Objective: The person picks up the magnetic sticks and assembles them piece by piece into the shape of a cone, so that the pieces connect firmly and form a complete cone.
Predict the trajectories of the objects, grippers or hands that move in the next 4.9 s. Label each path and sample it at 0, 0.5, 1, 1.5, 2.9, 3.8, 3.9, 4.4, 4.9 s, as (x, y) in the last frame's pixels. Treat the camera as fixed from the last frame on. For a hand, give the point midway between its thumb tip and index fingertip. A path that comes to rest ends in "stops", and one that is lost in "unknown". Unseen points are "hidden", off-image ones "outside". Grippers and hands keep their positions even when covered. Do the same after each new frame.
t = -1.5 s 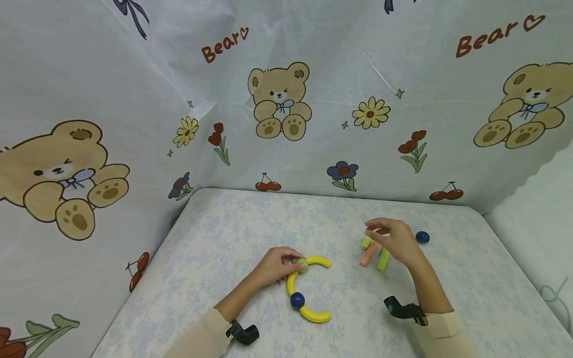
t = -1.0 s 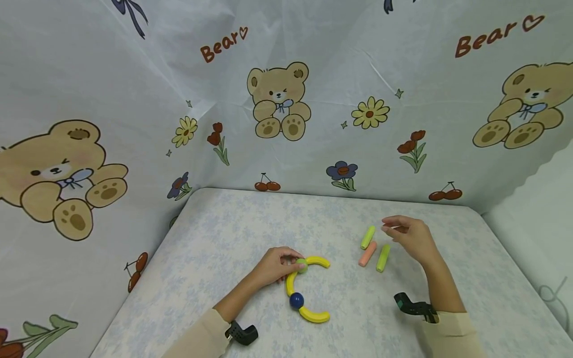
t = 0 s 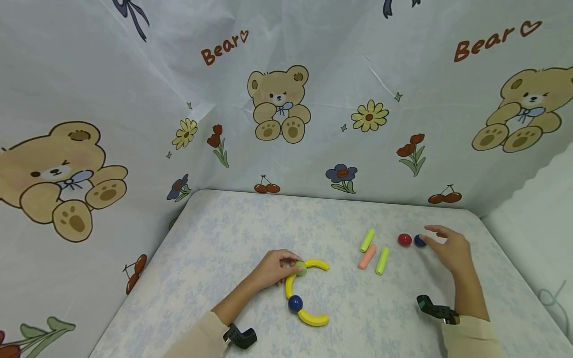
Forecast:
dark blue magnetic ball: (420, 241) (420, 240) (419, 242) (415, 231) (344, 263) (335, 273) (335, 273) stops
right hand: (429, 232) (423, 241) (423, 242) (417, 229) (347, 263) (336, 275) stops

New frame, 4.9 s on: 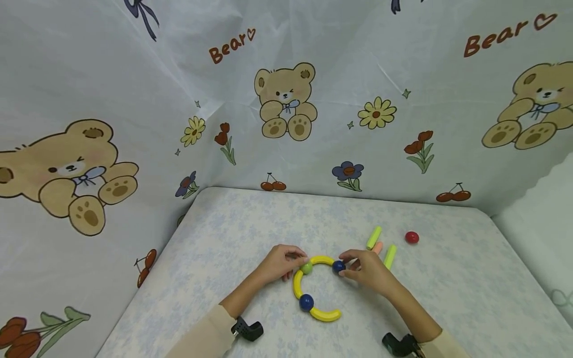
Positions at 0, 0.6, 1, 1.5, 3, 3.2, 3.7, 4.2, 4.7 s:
curved yellow magnetic stick and ball assembly: (297, 285) (297, 285) (297, 284) (296, 287) (305, 298) (309, 302) (316, 304) stops
dark blue magnetic ball: (338, 266) (339, 268) (339, 267) (336, 265) (324, 260) stops
left hand: (312, 261) (324, 253) (330, 258) (325, 259) (316, 262) (315, 264) (313, 266) stops
right hand: (344, 268) (344, 305) (331, 322) (335, 316) (346, 294) (347, 290) (345, 280) (342, 275) (341, 275)

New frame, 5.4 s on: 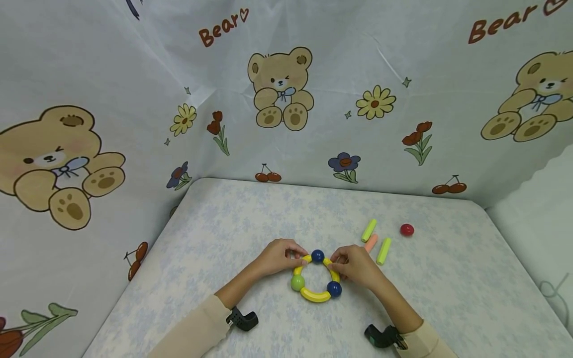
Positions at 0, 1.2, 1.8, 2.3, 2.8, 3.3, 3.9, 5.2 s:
lime green magnetic stick: (384, 251) (384, 251) (383, 251) (390, 255) (392, 250) (375, 243) (351, 231) (322, 242)
right hand: (333, 267) (390, 241) (393, 253) (395, 259) (395, 250) (378, 243) (355, 233) (325, 245)

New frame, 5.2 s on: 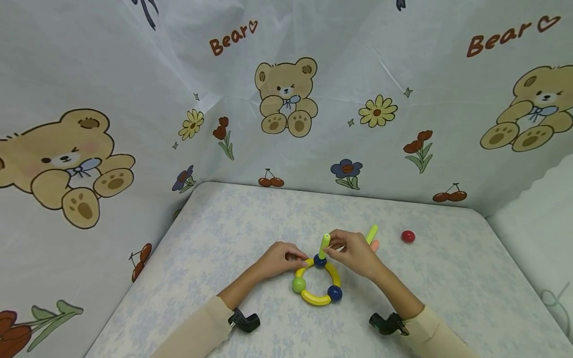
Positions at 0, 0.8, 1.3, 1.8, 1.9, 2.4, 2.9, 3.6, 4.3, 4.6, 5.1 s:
curved yellow magnetic stick and ball assembly: (315, 300) (315, 300) (315, 300) (316, 300) (316, 300) (319, 297) (327, 296) stops
lime green magnetic stick: (324, 247) (324, 247) (324, 248) (322, 247) (323, 247) (317, 244) (311, 244) stops
right hand: (327, 249) (342, 266) (341, 278) (338, 273) (338, 275) (337, 273) (340, 258) (383, 241) (376, 256) (380, 259) (379, 262)

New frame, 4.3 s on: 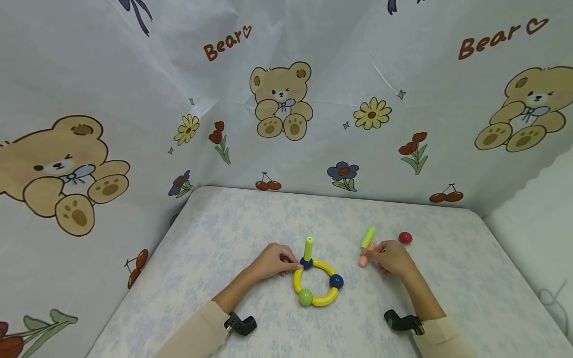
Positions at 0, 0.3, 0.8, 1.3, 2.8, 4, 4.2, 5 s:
curved yellow magnetic stick and ball assembly: (325, 299) (325, 300) (325, 300) (326, 300) (325, 300) (325, 300) (327, 298) (339, 280)
lime green magnetic stick: (309, 249) (309, 249) (309, 249) (309, 249) (309, 249) (308, 249) (308, 248) (299, 257)
peach magnetic stick: (367, 255) (370, 256) (372, 258) (355, 251) (344, 269) (343, 270) (343, 267) (335, 247)
right hand: (373, 258) (377, 261) (377, 264) (359, 256) (346, 275) (340, 286) (341, 283) (339, 264)

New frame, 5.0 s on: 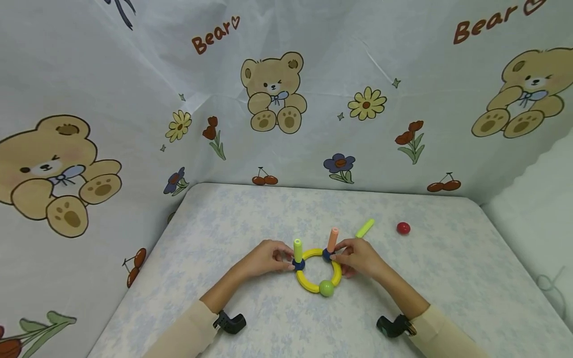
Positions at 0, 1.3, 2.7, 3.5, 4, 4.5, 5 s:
curved yellow magnetic stick and ball assembly: (338, 272) (334, 264) (330, 260) stops
dark blue magnetic ball: (299, 266) (300, 275) (300, 281) stops
lime green magnetic stick: (297, 251) (299, 261) (298, 267) stops
peach magnetic stick: (332, 240) (323, 237) (315, 238) stops
lime green magnetic stick: (365, 229) (365, 229) (369, 223) (364, 229) (359, 232) (348, 244) (343, 253)
left hand: (299, 263) (307, 254) stops
right hand: (337, 256) (338, 262) (360, 234) (371, 235) (364, 236) (353, 245) (348, 255)

